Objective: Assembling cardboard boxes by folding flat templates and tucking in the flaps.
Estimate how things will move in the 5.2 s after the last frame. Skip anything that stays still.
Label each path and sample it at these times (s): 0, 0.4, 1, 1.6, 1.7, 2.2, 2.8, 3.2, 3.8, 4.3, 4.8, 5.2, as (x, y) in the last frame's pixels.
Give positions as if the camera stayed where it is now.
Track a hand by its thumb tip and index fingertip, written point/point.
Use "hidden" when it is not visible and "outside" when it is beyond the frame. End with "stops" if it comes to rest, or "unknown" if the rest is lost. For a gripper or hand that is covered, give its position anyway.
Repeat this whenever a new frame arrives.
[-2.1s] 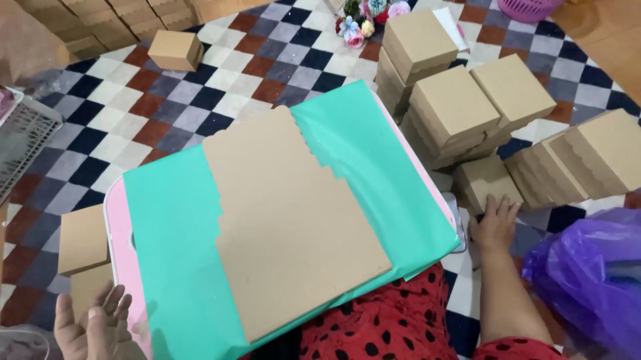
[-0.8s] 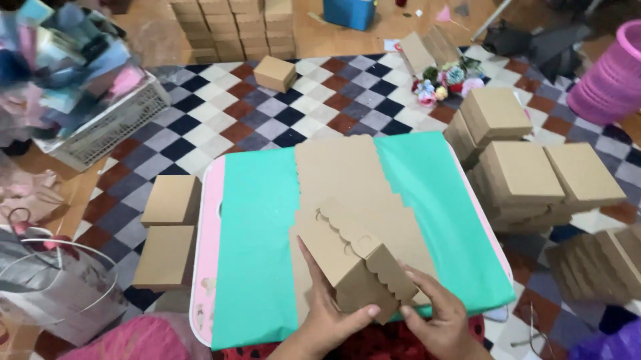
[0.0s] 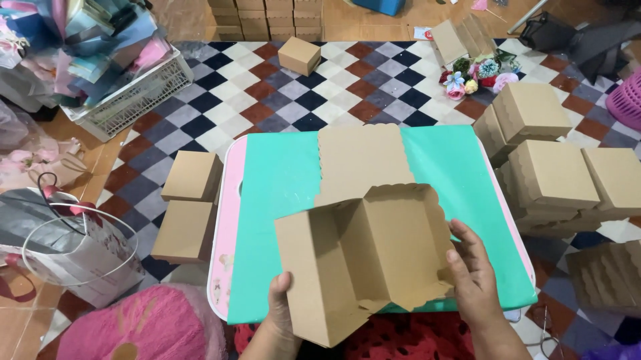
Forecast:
brown cardboard box with scalloped lid: (361, 262) (378, 251) (377, 268) (353, 228) (359, 229) (368, 241) (360, 254) (359, 255) (356, 255) (375, 280) (405, 297) (381, 264)
left hand: (288, 275)/(329, 246) (365, 316)/(353, 289) (298, 266)/(336, 251) (278, 241)/(304, 233) (284, 241)/(313, 232) (337, 273)/(304, 236) (377, 300)/(381, 295) (371, 288)/(373, 294) (382, 288)/(386, 291) (395, 312)/(393, 287) (348, 280)/(326, 235) (320, 256)/(308, 229)
right hand: (452, 253)/(454, 224) (468, 290)/(463, 265) (441, 296)/(434, 267) (431, 289)/(479, 240) (430, 298)/(472, 249) (407, 267)/(427, 243) (386, 300)/(411, 295) (388, 299)/(406, 286) (393, 296)/(409, 282) (417, 290)/(424, 281) (449, 234)/(454, 225) (457, 239)/(452, 220)

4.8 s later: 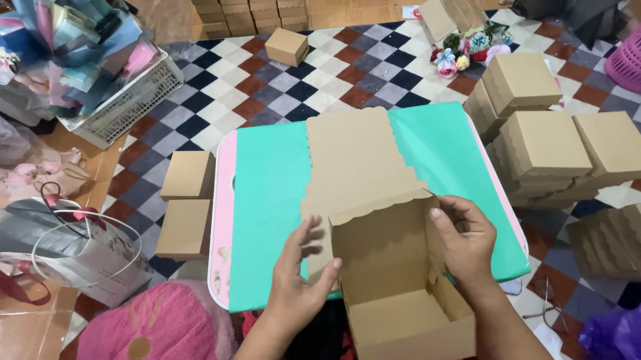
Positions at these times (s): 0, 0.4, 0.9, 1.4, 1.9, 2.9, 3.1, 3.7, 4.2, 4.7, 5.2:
brown cardboard box with scalloped lid: (396, 275) (369, 244) (377, 247) (373, 235) (383, 236) (411, 242) (415, 246) (412, 242) (414, 242) (409, 230) (390, 249)
left hand: (336, 261)/(311, 220) (309, 241)/(296, 215) (334, 254)/(328, 229) (374, 270)/(368, 263) (373, 282)/(379, 271) (378, 273)/(369, 264) (377, 276)/(369, 267) (370, 265)/(367, 262) (365, 265)/(364, 261) (354, 265)/(357, 260) (326, 251)/(325, 243)
right hand: (435, 211)/(440, 201) (442, 215)/(437, 197) (421, 230)/(418, 222) (412, 299)/(394, 263) (409, 268)/(408, 278) (386, 277)/(383, 256) (388, 278)/(385, 263) (384, 266)/(403, 276) (384, 264)/(396, 269) (389, 259)/(392, 257) (435, 222)/(456, 215)

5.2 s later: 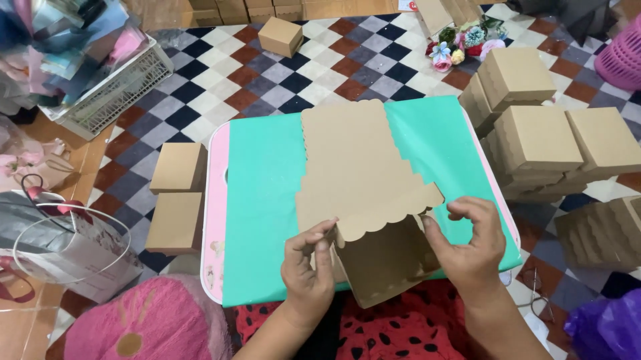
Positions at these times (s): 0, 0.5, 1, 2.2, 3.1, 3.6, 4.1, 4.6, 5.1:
brown cardboard box with scalloped lid: (386, 243) (362, 241) (347, 235) (332, 238) (328, 237) (326, 235) (328, 237) (327, 235) (322, 234)
left hand: (321, 245)/(320, 237) (299, 220)/(292, 223) (373, 256)/(380, 247) (373, 257)/(378, 254) (373, 251)/(369, 258) (370, 252)/(365, 259) (370, 256)/(363, 262) (370, 252)/(367, 255) (368, 249)/(362, 252)
right hand: (430, 216)/(452, 209) (407, 246)/(415, 239) (394, 256)/(393, 246) (390, 261)/(391, 247) (388, 252)/(386, 245) (381, 255)/(386, 244) (383, 254)/(386, 246) (385, 251)/(385, 246) (379, 250)/(383, 245)

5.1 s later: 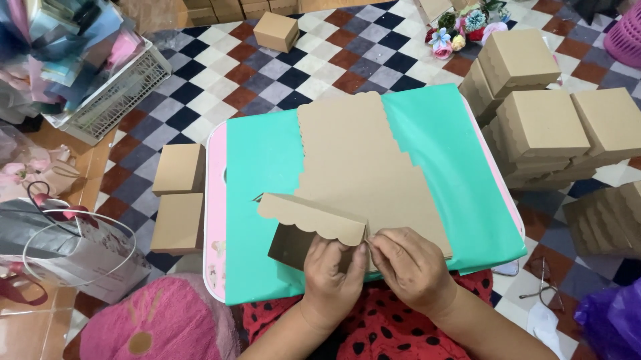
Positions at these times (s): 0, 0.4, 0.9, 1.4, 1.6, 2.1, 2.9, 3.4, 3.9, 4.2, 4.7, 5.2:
brown cardboard box with scalloped lid: (314, 231) (311, 229) (315, 228) (313, 229) (314, 222) (312, 219) (310, 221) (326, 205) (324, 208) (320, 214) (336, 221) (345, 228)
left hand: (360, 244)/(354, 248) (359, 247)/(349, 259) (363, 250)/(358, 253) (360, 251)/(345, 256) (359, 245)/(347, 252) (352, 243)/(347, 249) (356, 247)/(349, 251) (350, 241)/(348, 241) (355, 242)/(360, 242) (356, 252)/(363, 230) (264, 228)/(252, 215) (306, 216)/(316, 194)
right hand: (370, 245)/(374, 240) (372, 252)/(373, 243) (376, 251)/(376, 250) (377, 252)/(375, 248) (373, 252)/(373, 250) (371, 251)/(372, 248) (369, 253)/(370, 249) (372, 257)/(371, 249) (375, 252)/(376, 244) (369, 244)/(379, 221) (394, 214)/(387, 199) (397, 205)/(389, 201)

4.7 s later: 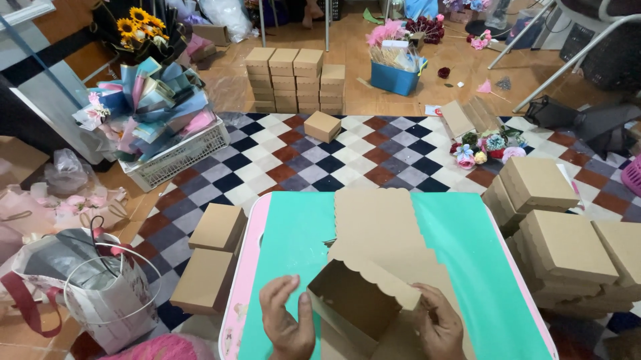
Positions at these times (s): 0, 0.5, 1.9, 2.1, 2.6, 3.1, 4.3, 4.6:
left hand: (302, 294)/(295, 279) (338, 291)/(350, 271) (333, 281)/(353, 282) (333, 281)/(353, 282) (333, 282)/(352, 282) (333, 282)/(351, 281) (332, 283)/(349, 289) (332, 284)/(351, 286)
right hand: (421, 305)/(415, 289) (423, 297)/(414, 292) (413, 294)/(407, 282) (413, 295)/(407, 282) (413, 295)/(405, 284) (412, 294)/(406, 282) (434, 301)/(467, 273) (434, 301)/(466, 273)

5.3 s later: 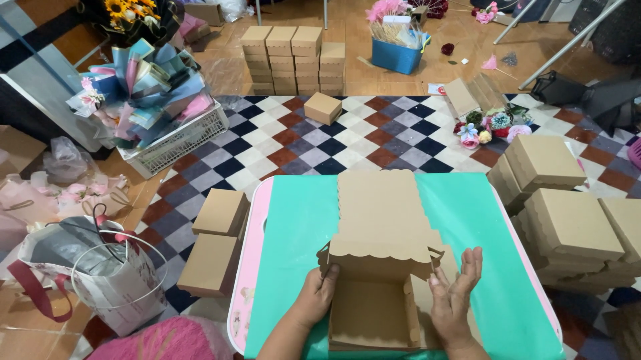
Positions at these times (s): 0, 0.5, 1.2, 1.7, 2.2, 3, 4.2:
brown cardboard box with scalloped lid: (376, 290) (376, 291) (375, 289) (386, 295) (392, 306) (392, 318) (361, 251)
left hand: (336, 266)/(353, 269) (336, 266)/(353, 267) (336, 267)/(352, 270) (343, 266)/(359, 269) (339, 267)/(342, 281) (338, 266)/(350, 268) (323, 270)/(316, 251)
right hand: (437, 279)/(466, 251) (436, 279)/(465, 251) (436, 276)/(457, 249) (438, 275)/(432, 274) (440, 276)/(432, 264) (448, 272)/(439, 256) (412, 306)/(448, 256)

